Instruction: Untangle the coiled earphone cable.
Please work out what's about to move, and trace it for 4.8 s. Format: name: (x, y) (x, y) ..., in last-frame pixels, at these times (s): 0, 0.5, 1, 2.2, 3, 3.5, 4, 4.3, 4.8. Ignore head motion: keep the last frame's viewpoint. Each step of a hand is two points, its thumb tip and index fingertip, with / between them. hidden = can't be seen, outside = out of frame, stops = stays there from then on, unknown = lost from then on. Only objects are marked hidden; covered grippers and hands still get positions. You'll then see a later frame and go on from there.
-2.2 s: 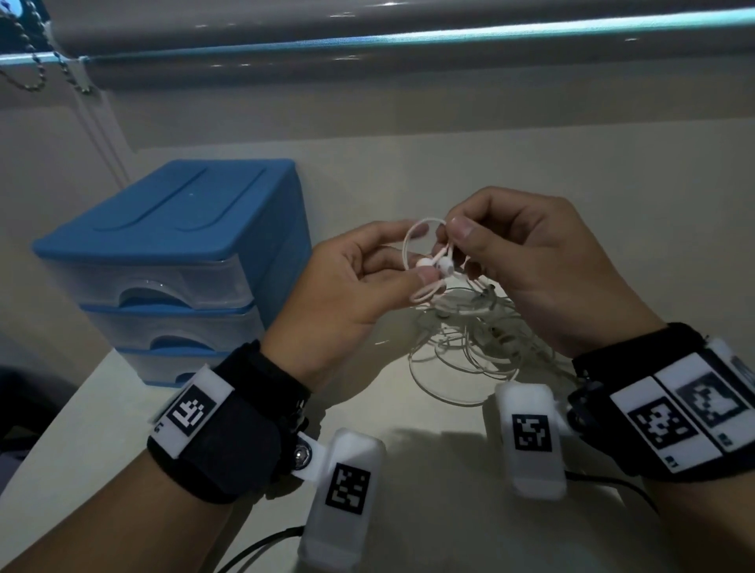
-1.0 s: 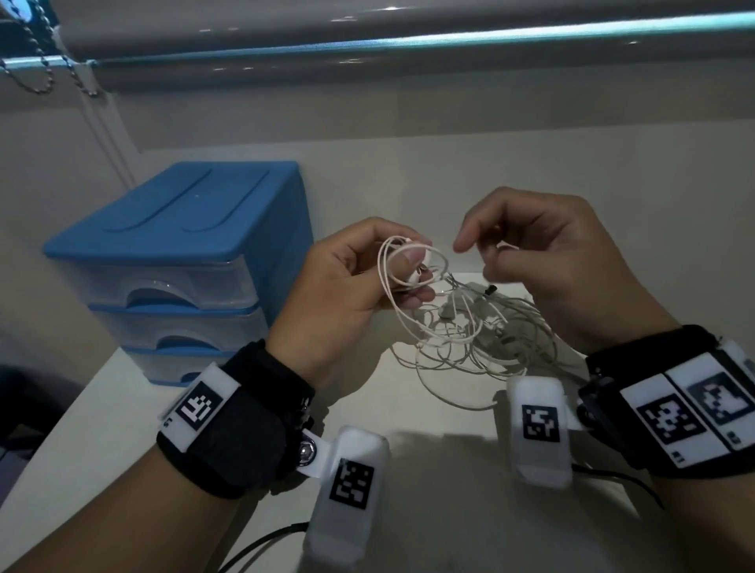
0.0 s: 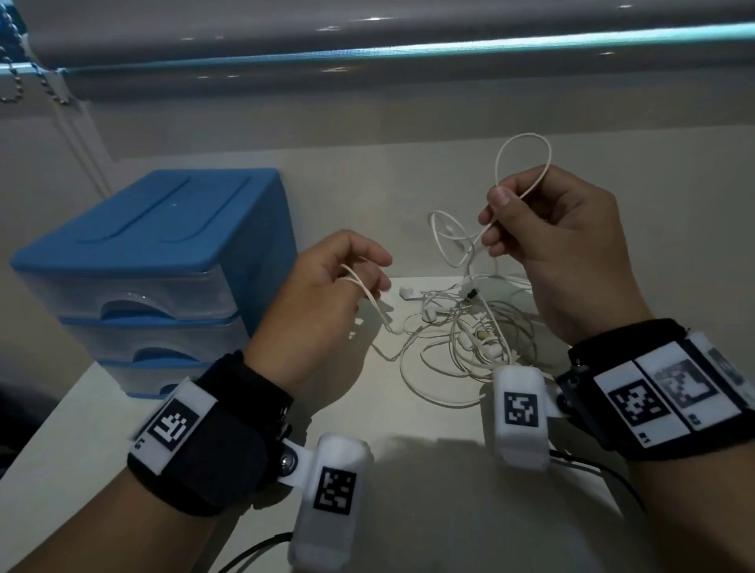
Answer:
white wired earphones: (462, 254) (456, 248) (394, 315) (455, 220) (473, 240) (417, 323) (427, 309) (426, 307) (417, 308)
left hand: (370, 268)/(389, 270) (385, 261)/(410, 264) (399, 279)/(414, 276) (379, 270)/(392, 269) (342, 267)/(394, 277) (378, 268)/(385, 251) (393, 268)/(402, 248) (392, 263)/(398, 242) (384, 254)/(405, 284)
right hand: (496, 196)/(490, 202) (479, 203)/(476, 211) (418, 296)/(409, 282) (516, 182)/(500, 198) (568, 157)/(542, 164) (461, 314)/(427, 337) (439, 246)/(424, 238) (424, 281)/(424, 293) (428, 261)/(422, 249)

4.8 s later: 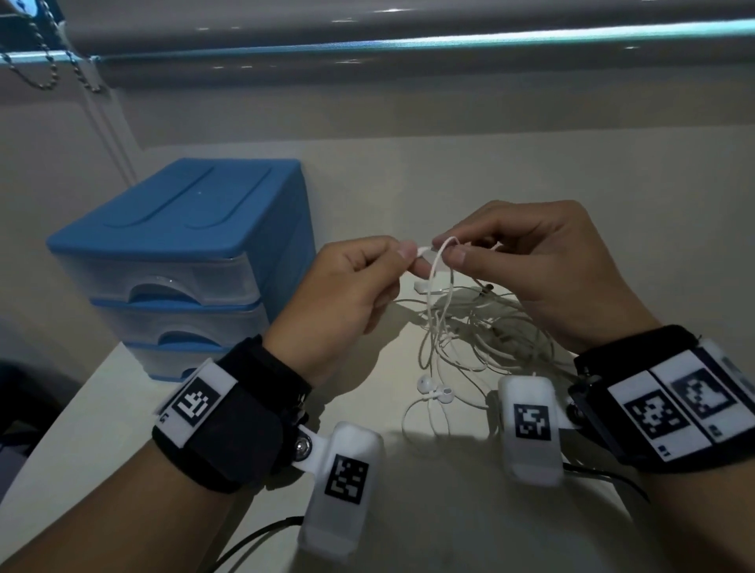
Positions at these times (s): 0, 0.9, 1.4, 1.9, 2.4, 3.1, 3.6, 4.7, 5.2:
white wired earphones: (436, 301) (444, 316) (440, 305) (428, 302) (418, 292) (420, 264) stops
left hand: (404, 247)/(424, 278) (393, 234)/(400, 222) (437, 271)/(443, 288) (423, 263)/(438, 275) (415, 251)/(428, 251) (395, 219)/(406, 224) (395, 226)/(408, 225) (409, 243)/(422, 244) (417, 249)/(423, 241)
right hand: (449, 254)/(444, 243) (455, 244)/(443, 282) (482, 206)/(455, 233) (550, 175)/(519, 191) (454, 247)/(455, 220) (487, 208)/(489, 198) (423, 276)/(428, 259) (431, 262)/(445, 258) (431, 264)/(434, 254)

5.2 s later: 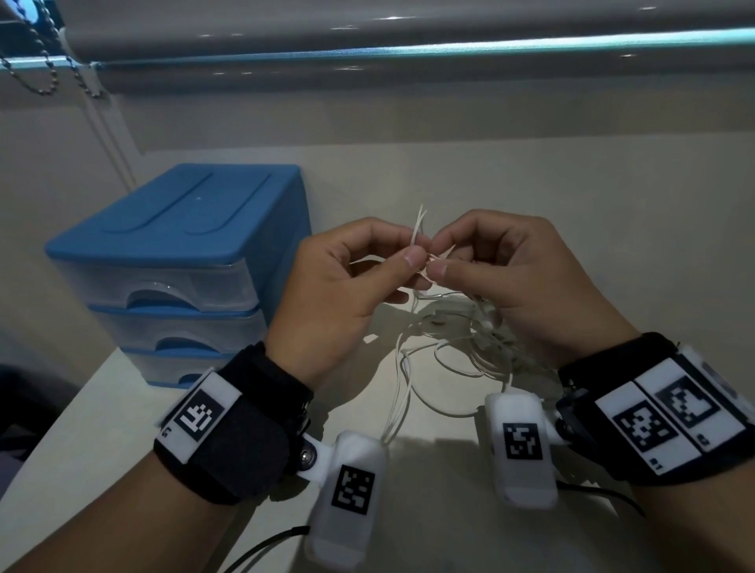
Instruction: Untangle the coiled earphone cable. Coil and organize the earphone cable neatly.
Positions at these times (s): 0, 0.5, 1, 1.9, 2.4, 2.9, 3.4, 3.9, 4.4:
white wired earphones: (418, 274) (413, 288) (400, 277) (396, 210) (394, 161) (374, 140) outside (405, 19) outside
left hand: (417, 255)/(423, 247) (400, 236)/(411, 231) (393, 230)/(410, 239) (375, 146)/(409, 164) (379, 56)/(406, 116) (418, 117)/(443, 177) outside/(396, 37) (402, 81)/(453, 217) outside/(409, 78)
right hand: (431, 270)/(433, 260) (430, 266)/(425, 302) (458, 259)/(449, 212) (457, 211)/(462, 253) (510, 12)/(548, 61) (400, 57)/(455, 121) outside outside outside

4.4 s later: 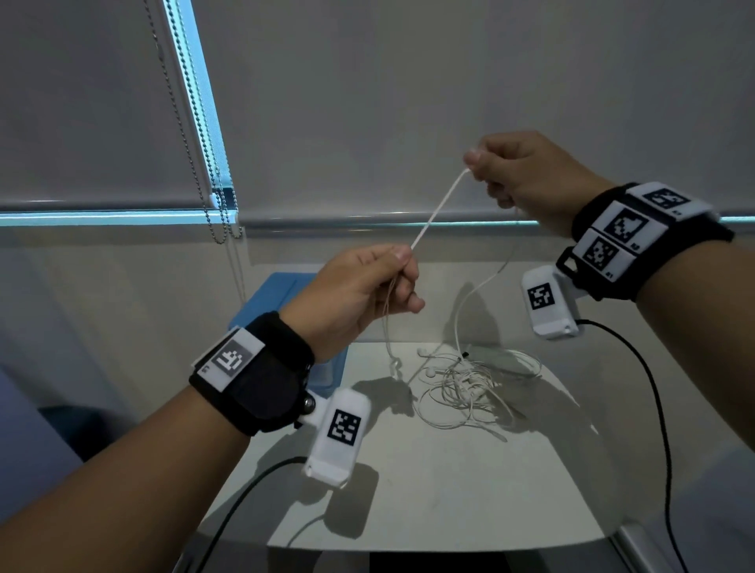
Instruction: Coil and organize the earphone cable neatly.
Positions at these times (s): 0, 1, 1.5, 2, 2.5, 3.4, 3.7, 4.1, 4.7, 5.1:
white wired earphones: (419, 239) (363, 306) (393, 299) (384, 287) (404, 290) (411, 273) (384, 266) (394, 279) (375, 260) (410, 265)
left hand: (403, 251)/(413, 280) (358, 263)/(367, 244) (391, 289)/(413, 282) (382, 255)/(405, 241) (395, 286)/(426, 279) (404, 268)/(435, 276) (381, 231)/(403, 213) (392, 265)/(412, 268) (370, 230)/(382, 207) (402, 265)/(421, 283)
right hand: (463, 154)/(479, 180) (416, 348)/(459, 361) (412, 270)/(445, 297) (402, 303)/(401, 324) (439, 215)/(453, 244) (432, 221)/(445, 247) (414, 282)/(420, 308) (425, 268)/(442, 292) (407, 314)/(423, 340) (430, 243)/(441, 270)

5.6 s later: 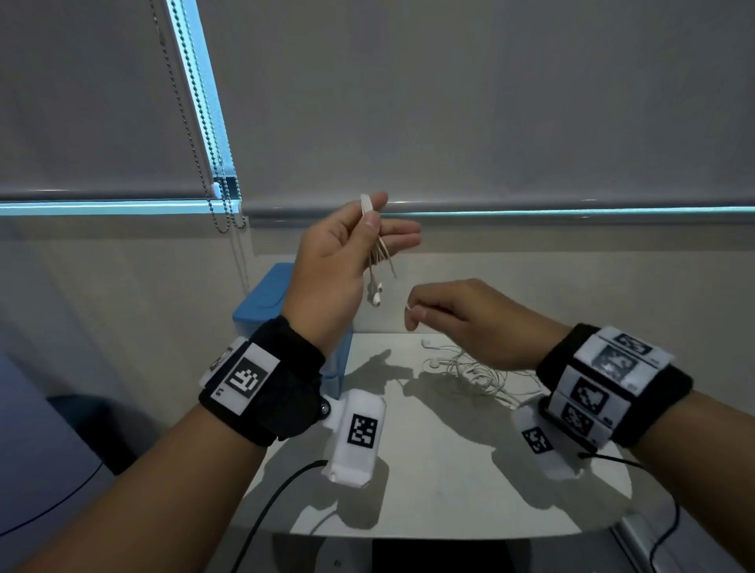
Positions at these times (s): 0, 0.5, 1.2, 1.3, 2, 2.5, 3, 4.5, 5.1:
white wired earphones: (376, 250) (404, 288) (411, 292) (409, 288) (407, 276) (406, 280) (415, 286) (413, 290) (413, 294)
left hand: (370, 217)/(385, 200) (407, 255)/(421, 300) (400, 260)/(418, 284) (396, 259)/(415, 288) (395, 270)/(400, 258) (392, 276)/(398, 261) (405, 286)/(415, 276) (405, 296)/(409, 287) (404, 299)/(407, 283)
right hand: (414, 309)/(416, 331) (422, 278)/(427, 286) (413, 272)/(407, 273) (407, 278)/(399, 268) (419, 263)/(413, 254) (417, 270)/(411, 266) (424, 269)/(422, 252) (411, 278)/(411, 238) (413, 281)/(412, 254)

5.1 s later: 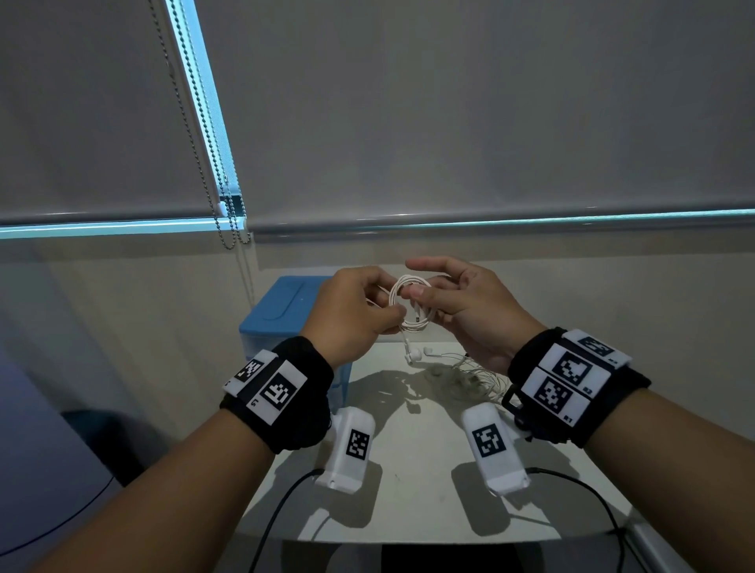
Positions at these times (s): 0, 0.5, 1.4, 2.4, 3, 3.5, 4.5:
white wired earphones: (410, 304) (415, 294) (407, 298) (417, 327) (406, 389) (405, 407) (406, 362)
left hand: (402, 309)/(404, 293) (408, 300)/(420, 280) (397, 295)/(403, 287) (410, 322)/(407, 322) (389, 383)/(400, 389) (390, 397)/(395, 413) (390, 358)/(401, 361)
right hand: (410, 291)/(408, 265) (421, 274)/(420, 251) (415, 291)/(416, 296) (427, 325)/(426, 331) (420, 383)/(410, 379) (417, 405)/(411, 406) (415, 365)/(422, 376)

